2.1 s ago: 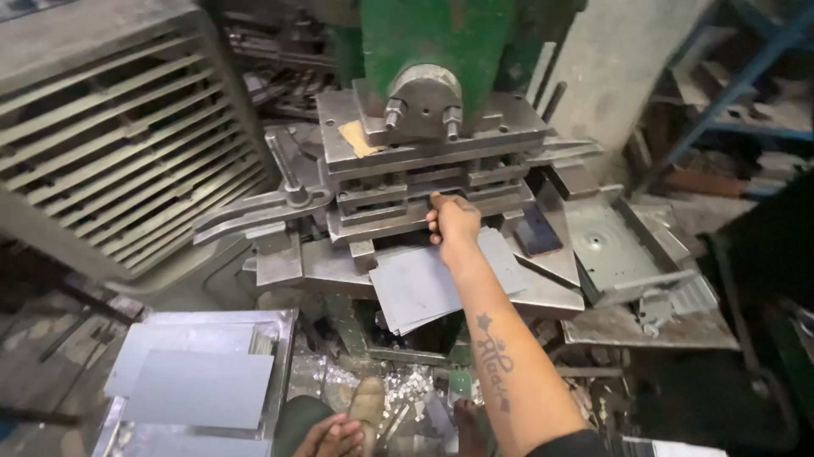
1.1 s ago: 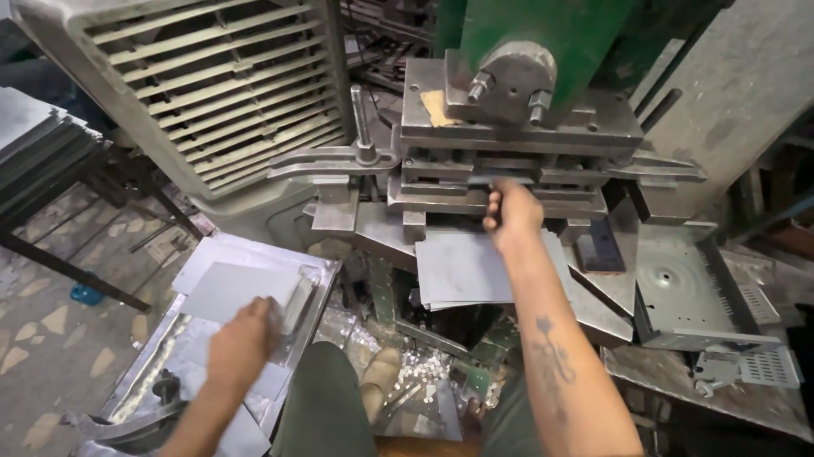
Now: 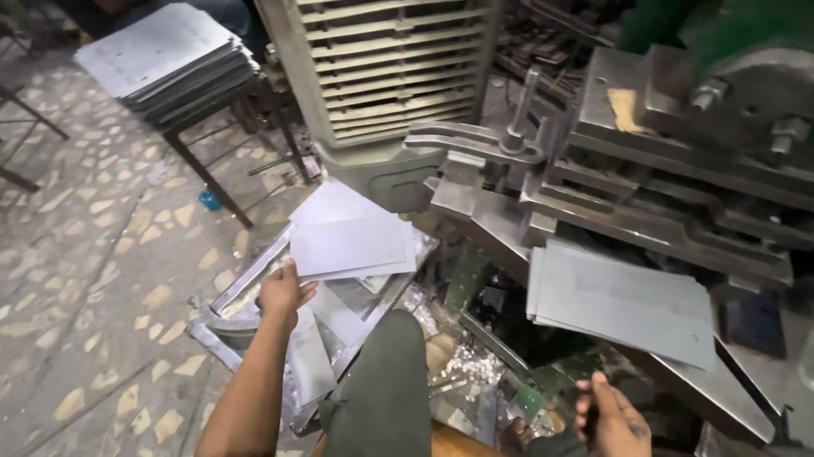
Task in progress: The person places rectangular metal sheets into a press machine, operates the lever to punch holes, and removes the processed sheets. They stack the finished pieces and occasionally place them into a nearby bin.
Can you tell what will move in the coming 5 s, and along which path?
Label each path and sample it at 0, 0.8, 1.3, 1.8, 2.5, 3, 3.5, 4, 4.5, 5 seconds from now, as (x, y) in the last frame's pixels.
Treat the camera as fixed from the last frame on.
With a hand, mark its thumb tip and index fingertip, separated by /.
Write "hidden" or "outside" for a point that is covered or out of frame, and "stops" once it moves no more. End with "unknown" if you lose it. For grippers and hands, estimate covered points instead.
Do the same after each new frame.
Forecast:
rectangular metal sheet: (348, 245) (493, 240) (659, 244) (661, 229) (668, 235) (674, 231) (633, 311) (618, 305) stops
rectangular metal sheet: hidden (355, 256) (355, 256) (355, 256) (334, 259) (341, 262) (433, 259) (693, 250) (684, 214) (698, 219)
rectangular metal sheet: hidden hidden hidden hidden (391, 234) (391, 234) (391, 234) (391, 234) (391, 234) (354, 232)
left hand: (289, 261)/(297, 269) (403, 244)/(413, 242) (555, 225)/(564, 235) (387, 282)/(396, 282) (287, 271)/(289, 272) (298, 278)/(306, 273) unknown
right hand: (601, 377)/(581, 386) (557, 361)/(547, 346) (649, 265)/(647, 275) (657, 228)/(651, 223) (672, 231)/(651, 231) (674, 234)/(668, 231) (625, 350)/(607, 350) (641, 276)/(628, 279) (649, 212)/(641, 207) (665, 218)/(648, 218)

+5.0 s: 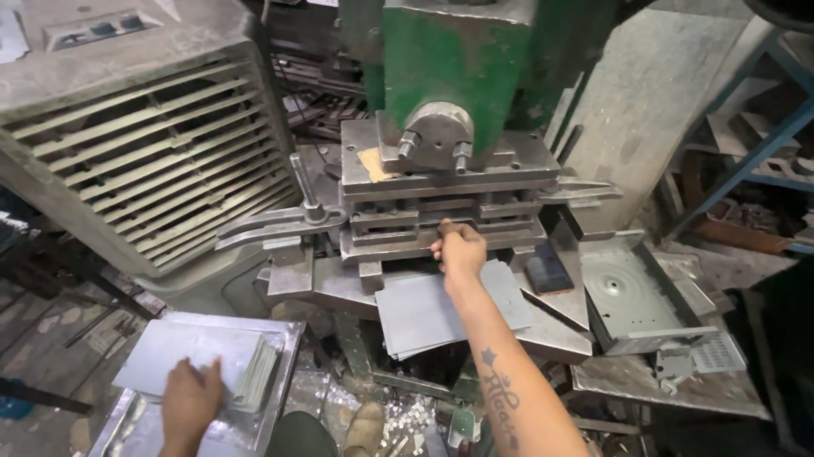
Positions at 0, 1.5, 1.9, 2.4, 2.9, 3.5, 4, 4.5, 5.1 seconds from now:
rectangular metal sheet: (445, 225) (443, 318) (446, 319) (446, 319) (446, 319) (446, 319) (446, 319) (446, 319) hidden
rectangular metal sheet: (188, 358) (212, 315) (421, 275) (448, 235) (438, 229) (444, 229) (443, 226) (456, 250) (472, 309)
stack of punched metal sheets: (438, 315) (438, 315) (438, 315) (438, 315) (438, 315) (438, 315) (438, 315) (438, 315) (459, 317)
left hand: (221, 364)/(187, 363) (168, 322)/(159, 312) (335, 285)/(347, 278) (353, 287)/(367, 286) (278, 329)/(288, 320) (240, 365)/(252, 355) (216, 397)/(230, 390) (264, 385)/(273, 372) (461, 287)/(436, 280)
right hand: (448, 223)/(439, 227) (459, 345)/(449, 362) (434, 329)/(429, 309) (437, 233)/(436, 233) (449, 226)/(440, 232) (439, 228)/(436, 227) (440, 226)/(436, 228) (442, 274)/(441, 284) (465, 374)/(454, 387)

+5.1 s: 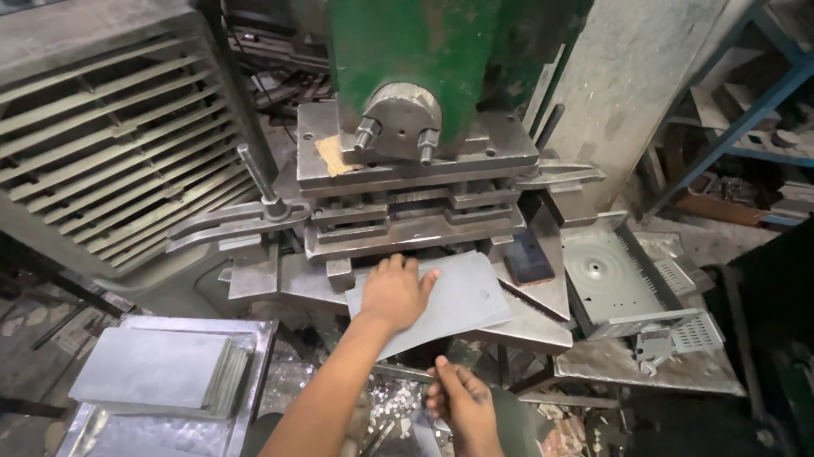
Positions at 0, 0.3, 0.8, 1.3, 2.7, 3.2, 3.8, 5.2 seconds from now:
stack of punched metal sheets: (432, 305) (435, 307) (422, 371) (427, 402) (468, 277) (473, 274) (470, 269) (483, 271)
left hand: (435, 273)/(409, 266) (431, 276)/(404, 277) (405, 330)/(382, 345) (413, 412)/(375, 403) (436, 312)/(402, 265) (430, 329)/(410, 262) (426, 325)/(405, 259) (433, 317)/(405, 274)
right hand: (442, 362)/(431, 375) (441, 326)/(416, 322) (437, 371)/(457, 394) (438, 410)/(462, 379) (515, 324)/(535, 279) (509, 332)/(535, 256) (506, 332)/(537, 255) (489, 316)/(511, 277)

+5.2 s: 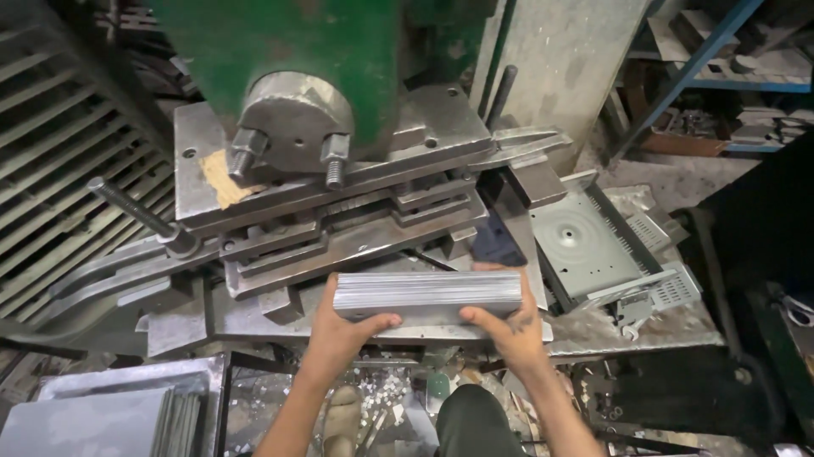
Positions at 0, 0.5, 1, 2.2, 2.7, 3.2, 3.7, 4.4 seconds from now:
stack of punched metal sheets: (429, 294) (411, 298) outside outside outside outside outside outside
left hand: (400, 325)/(365, 279) (386, 320)/(361, 294) outside outside outside outside outside outside
right hand: (460, 317)/(481, 267) (456, 327)/(489, 298) outside outside outside outside outside outside

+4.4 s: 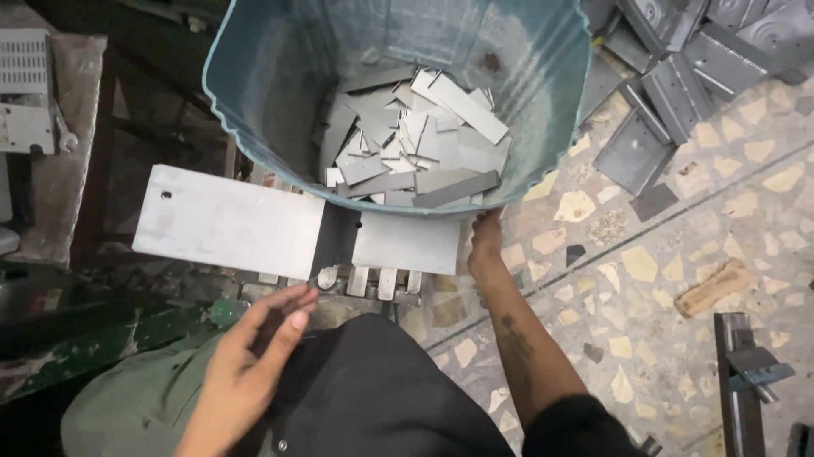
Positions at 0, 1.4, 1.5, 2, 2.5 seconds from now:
stack of punched metal sheets: (407, 242) (444, 267) (444, 261) (433, 265) (443, 272)
blue plastic scrap bin: (401, 89) (416, 96) (427, 92) (425, 115) (425, 115)
left hand: (302, 325)/(306, 294) (388, 212)/(380, 197) (389, 211)/(381, 197) (334, 234)/(316, 170) (70, 442)/(1, 407)
right hand: (503, 208)/(486, 205) (495, 222)/(505, 238) (475, 237)/(494, 253) (467, 255)/(474, 264) (391, 299)/(403, 231)

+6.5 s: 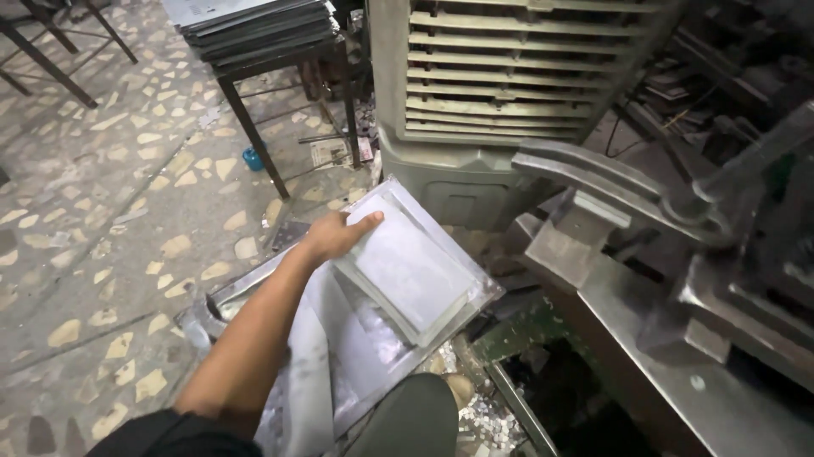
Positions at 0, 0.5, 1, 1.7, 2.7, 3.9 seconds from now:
rectangular metal sheet: (404, 258) (412, 238) (504, 269) outside outside outside
left hand: (376, 216)/(353, 228) (469, 308)/(456, 264) (479, 221)/(473, 211) (773, 327)/(756, 344) (431, 316)/(436, 266) (416, 324)/(433, 268)

